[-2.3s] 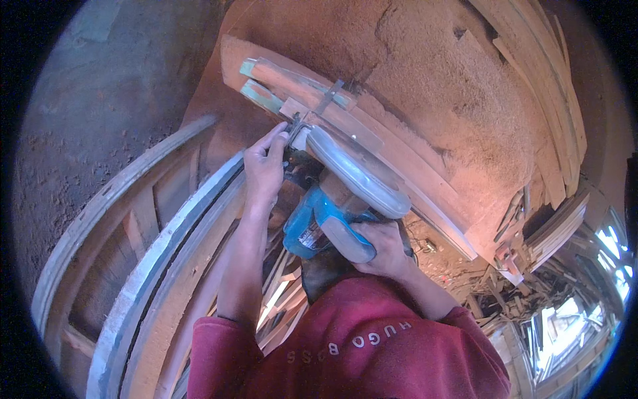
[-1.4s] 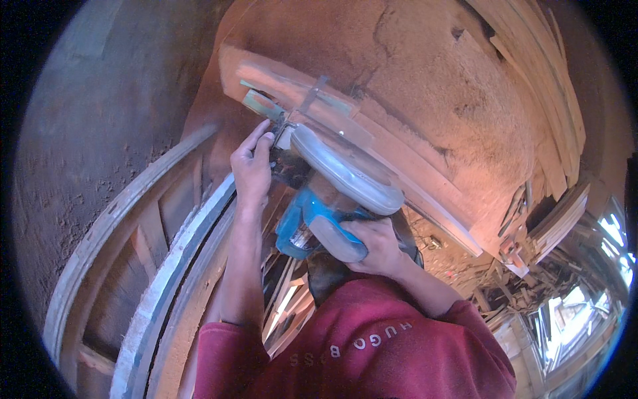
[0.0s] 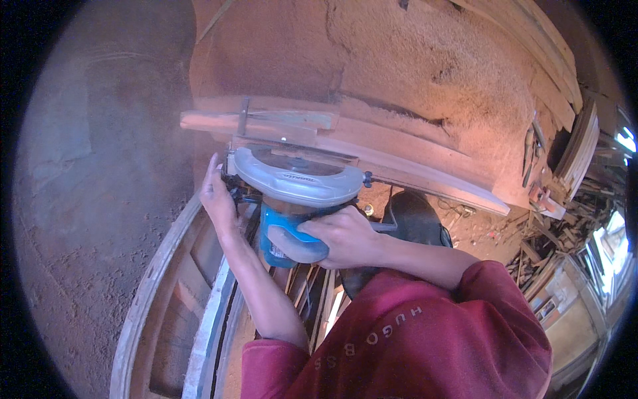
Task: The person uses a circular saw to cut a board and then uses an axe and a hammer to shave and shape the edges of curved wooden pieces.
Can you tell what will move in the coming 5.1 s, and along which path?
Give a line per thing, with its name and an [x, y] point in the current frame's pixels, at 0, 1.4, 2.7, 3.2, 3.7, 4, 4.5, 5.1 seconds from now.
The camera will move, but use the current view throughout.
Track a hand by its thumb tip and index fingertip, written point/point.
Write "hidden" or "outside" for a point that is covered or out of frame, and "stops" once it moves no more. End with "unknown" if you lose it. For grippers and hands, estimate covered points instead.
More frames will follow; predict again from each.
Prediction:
blue circular saw: [294, 195] [553, 248] [536, 279] [551, 219] [547, 203] [544, 200] [554, 207] [555, 207]
left hand: [217, 167]/[217, 153] [473, 228]/[478, 212] [473, 187]/[484, 166] [503, 230]/[513, 217] [493, 252]/[490, 245] [496, 247]/[491, 240] [504, 235]/[496, 233] [522, 152]/[514, 145]
right hand: [316, 253]/[301, 232] [547, 283]/[556, 277] [536, 286]/[539, 288] [552, 238]/[556, 233] [554, 221]/[556, 215] [554, 216]/[556, 209] [565, 217]/[566, 209] [540, 148]/[542, 136]

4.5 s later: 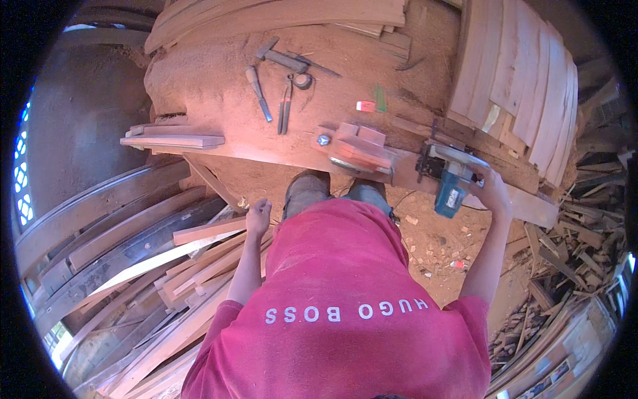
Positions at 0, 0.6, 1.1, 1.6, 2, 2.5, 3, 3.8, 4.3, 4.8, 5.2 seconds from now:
short-handled axe: [278, 56] [273, 51] [258, 45] [306, 133] [284, 176] [299, 171] [301, 225] [289, 215] [294, 220] [270, 173] [328, 226]
wood-handled chisel with blue blade: [258, 93] [257, 90] [237, 80] [207, 143] [207, 195] [211, 192] [233, 155] [230, 153] [227, 150] [223, 153] [223, 153]
left hand: [269, 203]/[265, 201] [268, 96]/[261, 94] [251, 91]/[247, 86] [219, 151]/[223, 144] [215, 199]/[214, 194] [230, 194]/[225, 180] [264, 161]/[270, 148] [259, 165]/[264, 154] [258, 158]/[263, 148] [255, 161]/[260, 152] [254, 162]/[259, 154]
right hand: [471, 183]/[471, 165] [303, 76]/[305, 61] [278, 72]/[286, 55] [293, 136]/[302, 132] [288, 158]/[289, 153] [289, 161]/[293, 159] [299, 222]/[302, 223] [283, 219]/[286, 221] [287, 222]/[292, 222] [257, 183]/[261, 185] [334, 210]/[332, 209]

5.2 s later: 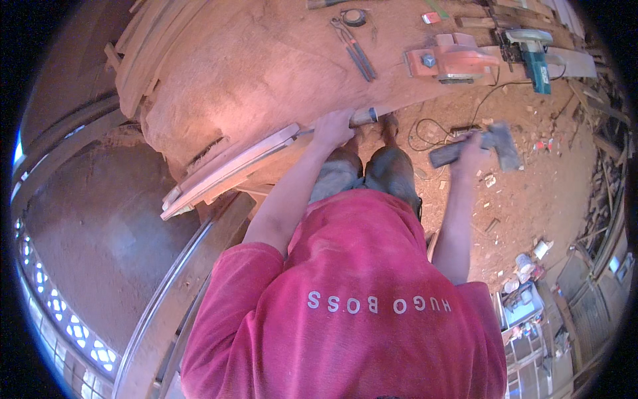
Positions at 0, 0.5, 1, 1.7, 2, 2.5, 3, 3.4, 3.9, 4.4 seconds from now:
short-handled axe: [490, 145] [515, 161] [463, 139] [484, 139] [380, 125] [384, 122] [479, 146] [490, 150] [409, 139] [374, 131]
wood-handled chisel with blue blade: [344, 121] [346, 120] [308, 144] stops
left hand: [350, 130]/[351, 118] [349, 126]/[343, 113] [262, 119]/[260, 121] [269, 134]/[268, 141] [269, 134]/[267, 142] [271, 132]/[270, 135] stops
right hand: [473, 130]/[468, 131] [502, 144]/[495, 148] [445, 148]/[445, 148] [465, 144]/[463, 146] [385, 150]/[388, 144] [400, 144]/[403, 143] [458, 136]/[454, 137] [470, 148]/[469, 152] [397, 165]/[400, 164] [361, 158]/[365, 156]

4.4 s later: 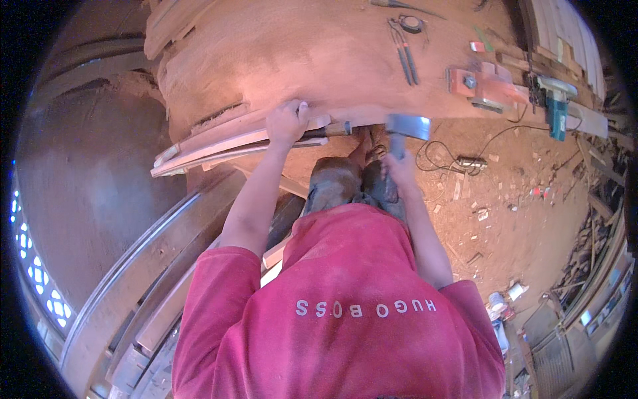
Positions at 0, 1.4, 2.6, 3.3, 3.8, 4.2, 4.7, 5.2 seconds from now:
short-handled axe: [404, 133] hidden [454, 121] [191, 141] [128, 215] [163, 172] [180, 177] [169, 123]
wood-handled chisel with long dark blade: [401, 5] [400, 6] [167, 196] [188, 186] [192, 188] [188, 180] [197, 177] [142, 199]
left hand: [305, 104]/[300, 107] [378, 11]/[380, 1] [179, 170]/[171, 170] [213, 161]/[207, 160] [217, 165]/[209, 164] [212, 159]/[206, 158] [223, 155]/[215, 152] [161, 178]/[155, 178]
right hand: [385, 156]/[388, 155] [428, 261]/[432, 260] [467, 162]/[466, 145] [226, 164]/[209, 136] [159, 203]/[142, 188] [188, 159]/[174, 149] [204, 159]/[188, 150] [200, 132]/[189, 117]

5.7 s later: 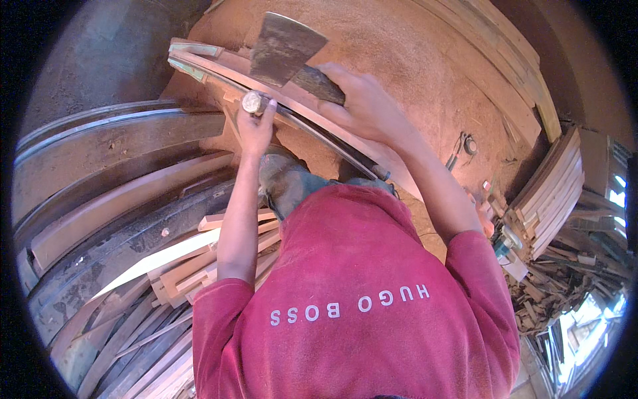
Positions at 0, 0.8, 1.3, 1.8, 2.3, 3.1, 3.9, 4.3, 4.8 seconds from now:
short-handled axe: [289, 56] [259, 56] [268, 31] [173, 36] [203, 71] [290, 74] [328, 116] [337, 80] [310, 49]
wood-handled chisel with long dark blade: [255, 104] [183, 79] [189, 82] [214, 87] [217, 89] [219, 80] [201, 80] [208, 87] [226, 87]
left hand: [271, 100]/[263, 95] [206, 72]/[199, 66] [208, 74]/[198, 68] [231, 85]/[222, 77] [233, 84]/[226, 76] [239, 80]/[233, 75] [223, 67]/[217, 66] [225, 75]/[219, 74] [241, 78]/[237, 76]
right hand: [324, 104]/[319, 74] [302, 93]/[295, 65] [300, 77]/[295, 49] [217, 70]/[215, 37] [237, 81]/[239, 59] [306, 105]/[303, 77] [348, 142]/[345, 119] [349, 125]/[350, 104] [332, 97]/[331, 71]

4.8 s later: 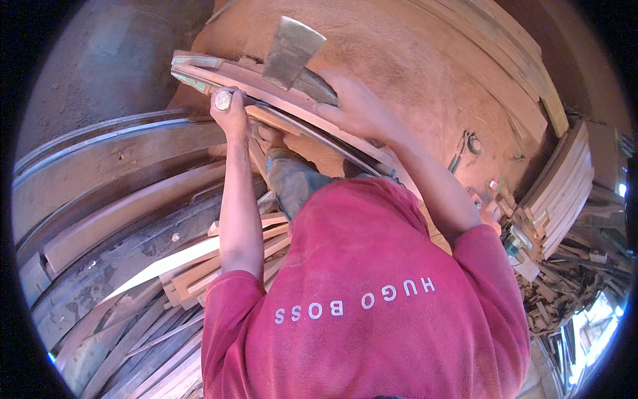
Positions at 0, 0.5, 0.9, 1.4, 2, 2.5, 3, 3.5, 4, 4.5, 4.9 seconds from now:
short-handled axe: [296, 60] [171, 43] [219, 87] [234, 35] [238, 37] [141, 43] [149, 73] [186, 65] [309, 114] [315, 120] [315, 91]
wood-handled chisel with long dark blade: [224, 100] [218, 94] [234, 99] [193, 84] [176, 89] [198, 82] [197, 89] [206, 86] [200, 83] [208, 55] [196, 90]
left hand: [238, 91]/[234, 89] [234, 85]/[228, 80] [248, 89]/[242, 84] [211, 71]/[207, 68] [189, 80]/[187, 75] [210, 75]/[208, 73] [213, 77]/[210, 73] [219, 78]/[217, 74] [218, 78]/[215, 74] [225, 54]/[220, 52] [210, 78]/[207, 76]
right hand: [320, 106]/[320, 80] [227, 74]/[224, 41] [249, 87]/[238, 73] [264, 70]/[265, 46] [260, 76]/[264, 56] [173, 66]/[173, 36] [195, 74]/[195, 55] [219, 67]/[214, 55] [330, 137]/[331, 120] [335, 146]/[335, 130] [330, 128]/[331, 103]

